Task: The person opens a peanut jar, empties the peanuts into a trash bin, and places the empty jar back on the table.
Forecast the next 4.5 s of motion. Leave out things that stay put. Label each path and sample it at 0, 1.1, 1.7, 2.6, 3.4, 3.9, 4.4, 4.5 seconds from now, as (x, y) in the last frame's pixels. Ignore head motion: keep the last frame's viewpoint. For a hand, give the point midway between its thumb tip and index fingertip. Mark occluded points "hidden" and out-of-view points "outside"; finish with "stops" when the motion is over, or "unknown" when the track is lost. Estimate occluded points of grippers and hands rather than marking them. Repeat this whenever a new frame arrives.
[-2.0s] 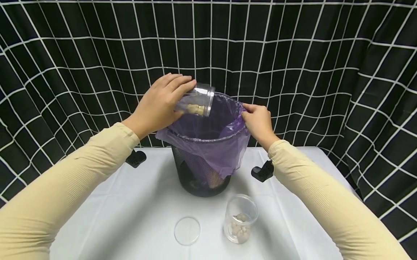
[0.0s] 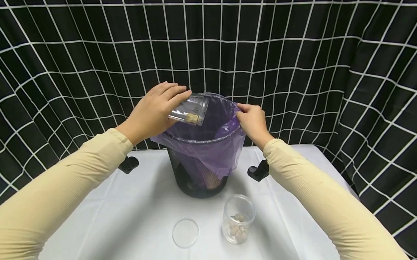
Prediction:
clear plastic peanut jar: (188, 108) (191, 105) (186, 109) (158, 113) (144, 140) (139, 161) (140, 177) (140, 180)
left hand: (194, 106) (196, 108) (193, 108) (167, 118) (159, 142) (154, 161) (156, 176) (155, 179)

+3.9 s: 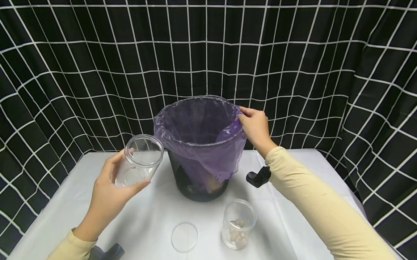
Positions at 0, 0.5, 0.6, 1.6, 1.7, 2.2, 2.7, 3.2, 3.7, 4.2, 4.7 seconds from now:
clear plastic peanut jar: (139, 162) (140, 179) (140, 182) (144, 200) (145, 200) (151, 202) (150, 204) stops
left hand: (155, 163) (156, 178) (155, 181) (160, 195) (160, 195) (165, 195) (164, 197) (164, 200) (163, 201) (156, 204) (160, 222)

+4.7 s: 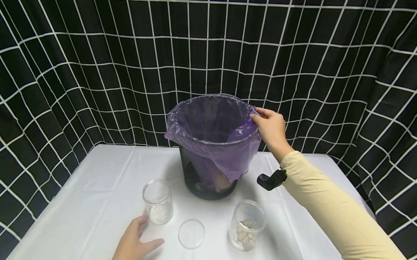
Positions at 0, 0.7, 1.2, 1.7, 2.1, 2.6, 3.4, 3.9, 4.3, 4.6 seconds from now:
left hand: (169, 219) (178, 227) (189, 226) (202, 221) (211, 220) (225, 223) (236, 217) (242, 218) (245, 217) (248, 218)
right hand: (258, 113) (268, 116) (280, 138) (280, 159) (278, 176) (271, 191) (265, 201) (259, 204) (257, 205) (256, 207)

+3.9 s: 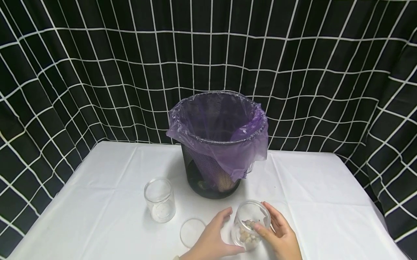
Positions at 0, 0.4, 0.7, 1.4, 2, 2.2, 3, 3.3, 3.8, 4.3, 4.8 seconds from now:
clear plastic peanut jar: (250, 227) (250, 226) (249, 226) (248, 224) (240, 214) (238, 207) (231, 192) (229, 188) (228, 189) (226, 188) (229, 190)
clear plastic jar lid: (253, 217) (254, 217) (253, 217) (253, 217) (248, 207) (246, 202) (245, 185) (244, 181) (244, 181) (244, 181) (251, 186)
left hand: (245, 218) (248, 217) (252, 218) (253, 219) (245, 209) (242, 204) (233, 190) (230, 186) (229, 188) (227, 185) (230, 189)
right hand: (263, 204) (261, 206) (260, 207) (258, 207) (252, 199) (251, 194) (249, 180) (247, 175) (246, 176) (249, 177) (252, 176)

